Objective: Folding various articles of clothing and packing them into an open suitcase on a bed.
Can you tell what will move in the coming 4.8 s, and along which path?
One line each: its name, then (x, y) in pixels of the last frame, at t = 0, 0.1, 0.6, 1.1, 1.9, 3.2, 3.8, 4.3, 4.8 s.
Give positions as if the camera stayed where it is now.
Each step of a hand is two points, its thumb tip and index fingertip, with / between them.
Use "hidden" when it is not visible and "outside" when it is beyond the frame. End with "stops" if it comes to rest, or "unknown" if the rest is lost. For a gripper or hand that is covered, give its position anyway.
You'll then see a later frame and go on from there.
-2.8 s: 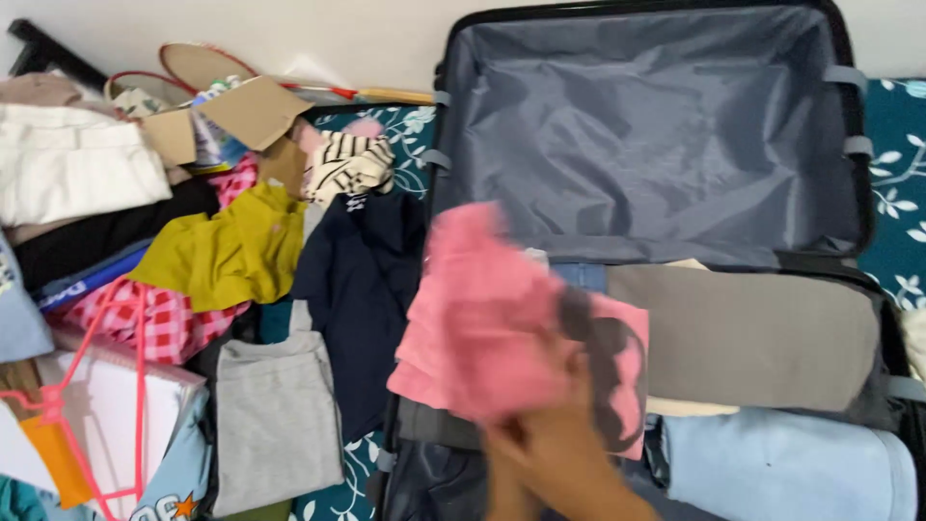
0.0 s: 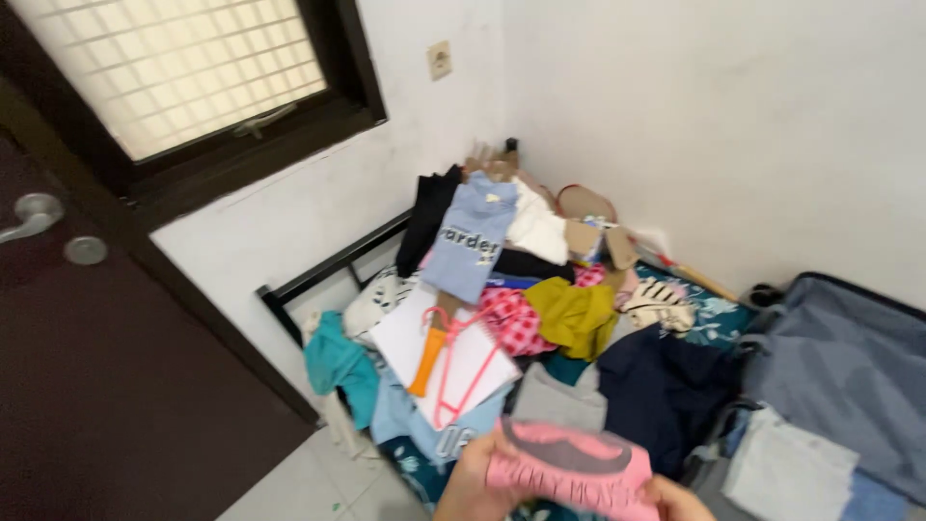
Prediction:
pink Mickey Mouse T-shirt: (570, 466) (535, 437) (436, 353) (441, 330) (466, 175) (461, 261) (446, 140) (464, 199) (465, 193)
light blue printed T-shirt: (470, 236) (470, 236) (470, 236) (470, 236) (470, 236) (420, 300) (427, 166) (445, 240) (448, 239)
left hand: (511, 452)/(545, 444) (472, 409)/(503, 398) (383, 313)/(413, 310) (383, 298)/(409, 296) (417, 216)/(421, 214) (425, 272)/(433, 278) (409, 121)/(418, 124) (429, 228)/(432, 237) (433, 210)/(442, 217)
right hand: (632, 481)/(605, 472) (605, 460)/(581, 442) (502, 348)/(486, 340) (505, 337)/(497, 334) (478, 232)/(479, 229) (467, 292)/(473, 303) (476, 141)/(477, 146) (483, 243)/(494, 245) (488, 228)/(487, 237)

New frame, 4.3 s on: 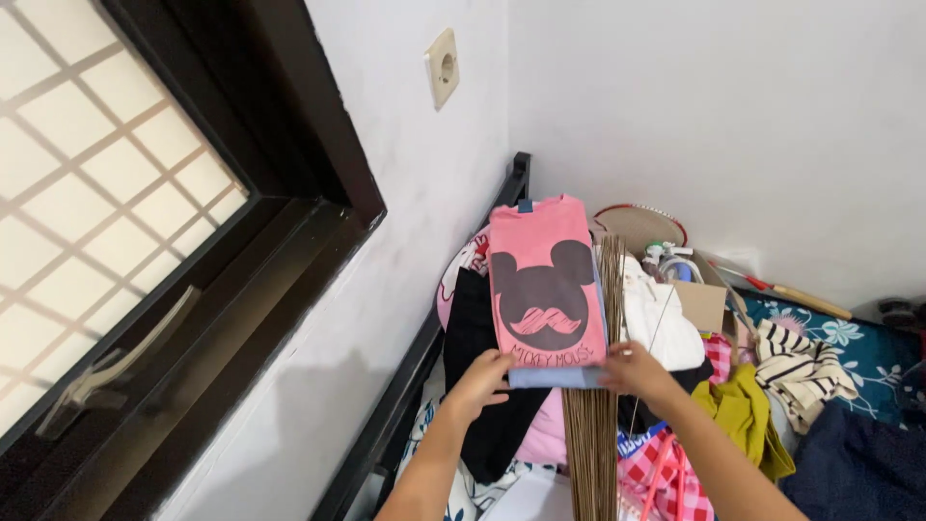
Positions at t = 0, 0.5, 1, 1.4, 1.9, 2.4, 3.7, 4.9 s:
pink Mickey Mouse T-shirt: (546, 287) (547, 278) (553, 295) (556, 306) (559, 301) (560, 295) (562, 278) (604, 308)
light blue printed T-shirt: (554, 376) (559, 373) (558, 396) (549, 408) (543, 402) (546, 372) (540, 324) (598, 378)
left hand: (513, 354)/(514, 360) (517, 327)/(526, 329) (508, 329)/(504, 328) (511, 341)/(504, 340) (512, 383)/(524, 386) (535, 388)/(499, 354) (497, 357)/(527, 340) (534, 351)/(569, 325)
right hand: (604, 358)/(610, 349) (599, 327)/(594, 337) (599, 372)/(597, 374) (586, 386)/(580, 393) (563, 412)/(555, 353) (576, 374)/(565, 357) (577, 350)/(563, 316) (610, 380)/(598, 344)

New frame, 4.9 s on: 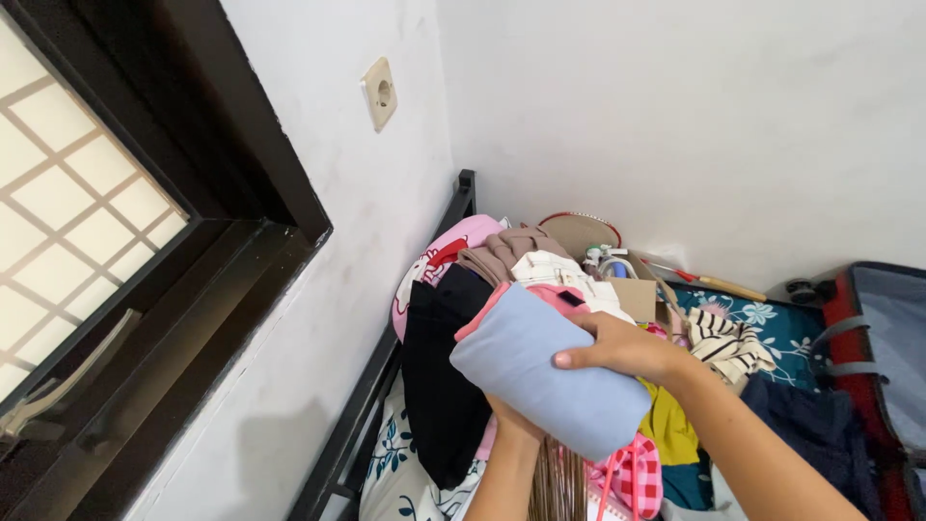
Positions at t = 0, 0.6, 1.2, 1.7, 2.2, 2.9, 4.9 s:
pink Mickey Mouse T-shirt: (550, 304) (620, 303) outside outside outside outside outside
light blue printed T-shirt: (550, 370) (634, 405) outside outside outside outside outside
left hand: (489, 352)/(521, 324) (557, 339)/(591, 334) (826, 457)/(788, 422) outside outside outside unknown
right hand: (558, 369)/(547, 338) (682, 402)/(649, 373) outside/(887, 517) outside outside outside outside

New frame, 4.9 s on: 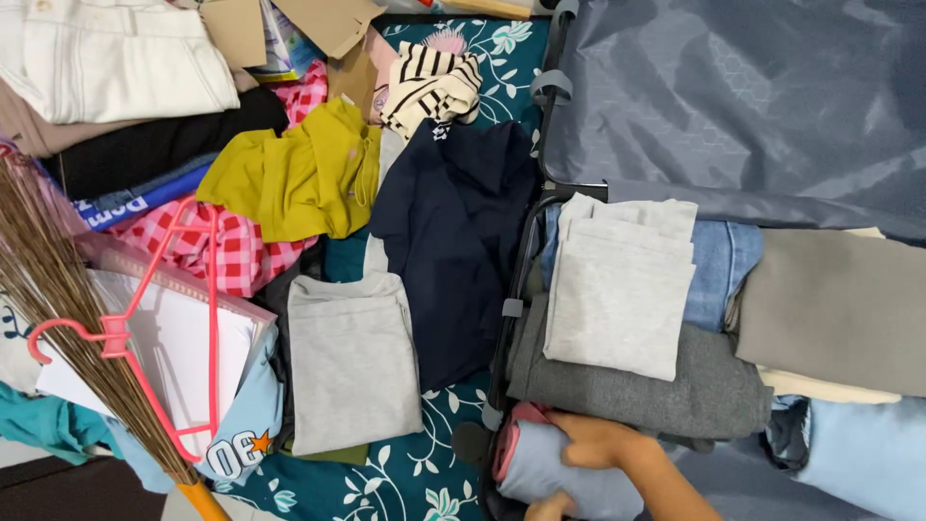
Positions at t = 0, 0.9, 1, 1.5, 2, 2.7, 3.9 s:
pink Mickey Mouse T-shirt: (509, 441) (603, 430) (612, 429) hidden hidden hidden (517, 434)
light blue printed T-shirt: (567, 469) (579, 467) (584, 467) (586, 452) (585, 450) (591, 448) (583, 460)
right hand: (564, 463)/(543, 422) (632, 440)/(634, 441) (643, 446)/(646, 449) (621, 435)/(632, 444) (578, 487)/(596, 434) (572, 486)/(574, 426) (589, 515)/(589, 453)

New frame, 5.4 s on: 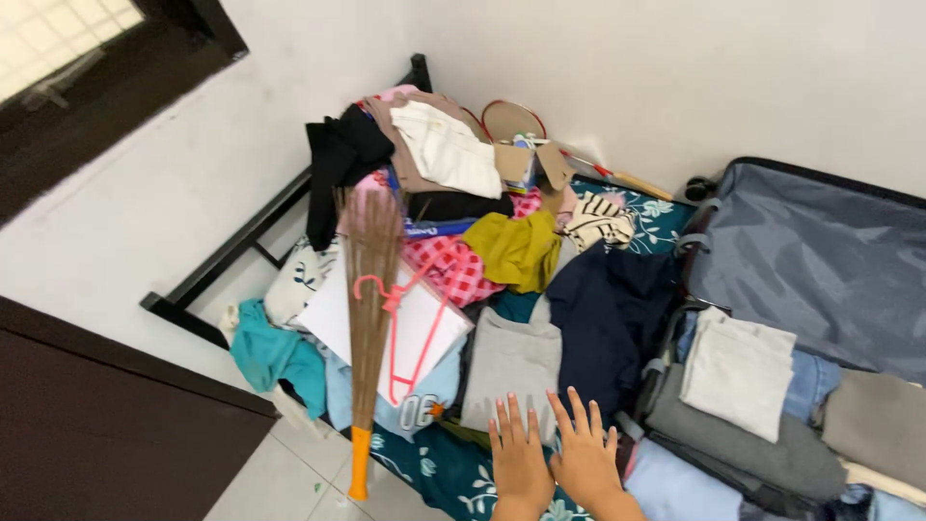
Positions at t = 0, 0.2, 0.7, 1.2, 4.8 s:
navy graphic T-shirt: (613, 321) (613, 321) (613, 321) (613, 321) outside
left hand: (553, 454)/(527, 407) (491, 457)/(480, 414) (493, 459)/(486, 416) (514, 423)/(520, 390) (780, 240)/(829, 227)
right hand: (559, 460)/(553, 395) (534, 467)/(525, 404) (565, 473)/(555, 418) (580, 425)/(582, 388) unknown

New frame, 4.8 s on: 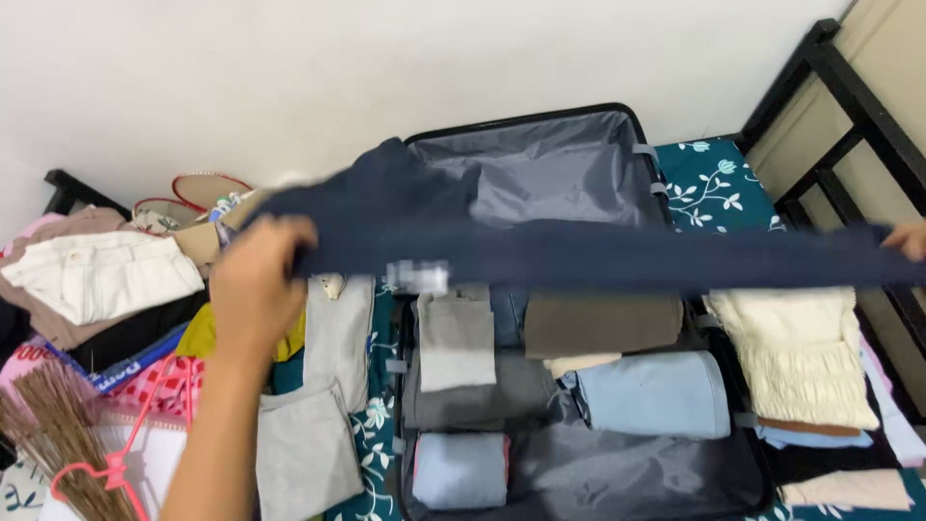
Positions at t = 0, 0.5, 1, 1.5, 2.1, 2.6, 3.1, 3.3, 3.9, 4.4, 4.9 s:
navy graphic T-shirt: (535, 249) (579, 332) (571, 347) (563, 344) (546, 333) (554, 336) (563, 357) (562, 359) (555, 339) (566, 397) (567, 379)
left hand: (295, 277)/(313, 250) (411, 423)/(404, 399) (415, 349)/(406, 342) (440, 327)/(419, 313) (403, 389)/(416, 376) (431, 284)/(427, 267) (448, 292)/(438, 297) (451, 293)/(431, 289) (383, 268)/(380, 264) (387, 428)/(380, 396) (388, 343)/(388, 333)

